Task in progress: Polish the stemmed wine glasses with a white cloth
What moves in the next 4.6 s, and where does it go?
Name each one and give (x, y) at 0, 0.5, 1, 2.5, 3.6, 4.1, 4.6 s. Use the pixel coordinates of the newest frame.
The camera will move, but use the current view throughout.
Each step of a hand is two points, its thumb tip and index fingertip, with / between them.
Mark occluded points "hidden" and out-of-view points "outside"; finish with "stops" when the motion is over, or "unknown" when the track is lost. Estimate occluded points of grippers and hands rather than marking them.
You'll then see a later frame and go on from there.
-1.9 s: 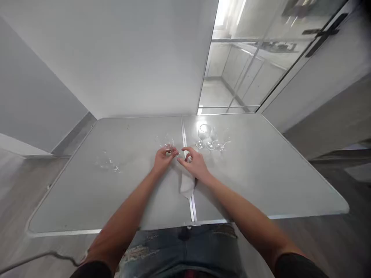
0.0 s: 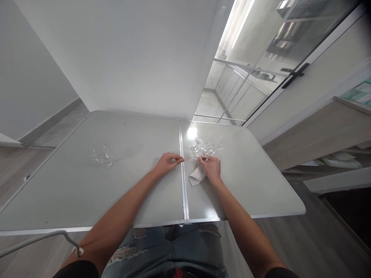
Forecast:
clear stemmed wine glass: (103, 158) (103, 158) (103, 158) (173, 153) (159, 143) (172, 153) (174, 155)
white cloth: (197, 176) (196, 175) (197, 174) (195, 173) (179, 158) (180, 152) (179, 153)
left hand: (184, 160)/(185, 162) (184, 160)/(185, 162) (181, 160)/(181, 161) (174, 161)/(169, 151) (166, 146)/(157, 141) (172, 161)/(170, 149) (174, 162)/(171, 151)
right hand: (200, 158)/(200, 159) (201, 157)/(201, 158) (201, 158)/(203, 157) (199, 158)/(203, 160) (191, 142)/(190, 148) (180, 157)/(183, 154) (180, 161)/(179, 152)

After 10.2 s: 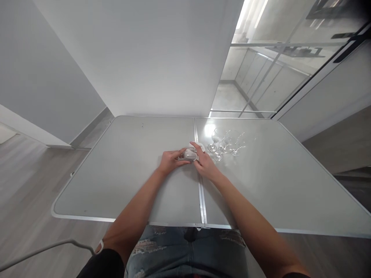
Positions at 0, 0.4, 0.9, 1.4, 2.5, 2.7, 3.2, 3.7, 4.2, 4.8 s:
clear stemmed wine glass: (188, 154) (189, 152) (189, 152) (191, 154) (188, 150) (189, 151) (190, 154) (189, 154) (188, 150) (176, 142)
white cloth: (193, 152) (194, 150) (195, 149) (194, 151) (192, 142) (194, 144) (192, 149) (193, 148) stops
left hand: (189, 162)/(186, 150) (189, 160)/(185, 148) (189, 161)/(185, 147) (190, 163)/(187, 149) (189, 159)/(185, 147) (190, 160)/(186, 147) (191, 163)/(188, 150) (191, 163)/(187, 150) (190, 160)/(185, 147) (179, 147)/(175, 140)
right hand: (196, 161)/(189, 144) (199, 158)/(196, 140) (201, 157)/(198, 141) (202, 158)/(196, 148) (202, 157)/(195, 146) (202, 157)/(198, 143) (201, 160)/(200, 154) (200, 161)/(201, 156) (206, 153)/(208, 150) (199, 154)/(196, 154)

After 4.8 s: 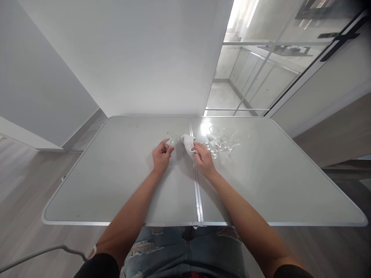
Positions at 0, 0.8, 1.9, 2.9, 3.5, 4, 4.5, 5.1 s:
clear stemmed wine glass: (171, 142) (183, 148) (182, 147) (189, 157) (190, 157) (194, 157) (185, 150) (185, 156)
white cloth: (188, 144) (187, 143) (186, 153) (191, 161) (192, 160) (198, 163) (185, 161) (189, 159)
left hand: (174, 147)/(171, 140) (183, 154)/(179, 139) (178, 149)/(179, 150) (181, 160)/(180, 164) (184, 160)/(182, 164) (187, 161)/(185, 160) (179, 152)/(178, 157) (178, 158)/(180, 161)
right hand: (194, 153)/(192, 154) (186, 158)/(183, 158) (196, 146)/(195, 151) (187, 154)/(187, 151) (191, 149)/(194, 157) (197, 146)/(192, 150) (182, 156)/(188, 140) (185, 154)/(185, 152)

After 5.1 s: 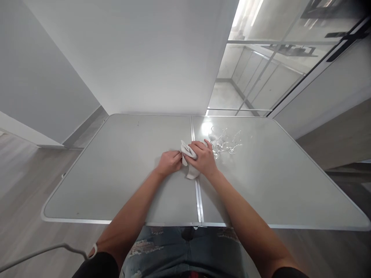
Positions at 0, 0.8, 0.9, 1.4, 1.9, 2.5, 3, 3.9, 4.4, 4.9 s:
clear stemmed wine glass: (186, 156) (187, 156) (186, 154) (173, 139) (179, 143) (175, 144) (175, 146) (170, 144) (173, 147) (173, 148)
white cloth: (190, 158) (195, 158) (194, 155) (187, 159) (187, 151) (186, 152) (189, 159) (187, 153) (182, 164) (184, 159)
left hand: (179, 158)/(180, 161) (184, 158)/(186, 157) (182, 157)/(185, 156) (175, 145)/(175, 146) (184, 151)/(181, 147) (182, 150)/(177, 140) (178, 151)/(178, 141) (178, 148)/(173, 141) (183, 156)/(176, 146) (178, 152)/(177, 144)
right hand: (186, 154)/(187, 151) (199, 144)/(199, 151) (199, 143)/(199, 150) (189, 153)/(193, 155) (187, 155)/(186, 151) (186, 156)/(185, 154) (185, 153)/(182, 156) (191, 151)/(182, 157) (180, 163)/(179, 161) (183, 158)/(181, 158)

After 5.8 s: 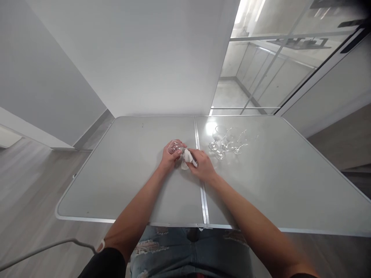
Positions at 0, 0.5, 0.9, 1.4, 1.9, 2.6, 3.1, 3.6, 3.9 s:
clear stemmed wine glass: (176, 147) (176, 147) (177, 147) (177, 148) (178, 149) (175, 146) (172, 143) (172, 144) (169, 144)
white cloth: (187, 158) (188, 158) (188, 158) (187, 162) (188, 160) (202, 147) (192, 152) (194, 150) (191, 157)
left hand: (182, 151)/(181, 144) (182, 151)/(181, 144) (183, 152)/(182, 145) (182, 152)/(182, 145) (183, 155)/(183, 145) (179, 149)/(175, 140) (180, 147)/(171, 139) (180, 149)/(171, 139) (176, 147)/(168, 138)
right hand: (186, 161)/(185, 154) (186, 160)/(185, 154) (188, 155)/(186, 155) (189, 154)/(186, 155) (189, 153)/(187, 154) (201, 149)/(205, 142) (189, 157)/(189, 151) (190, 156)/(190, 149) (188, 162)/(185, 151)

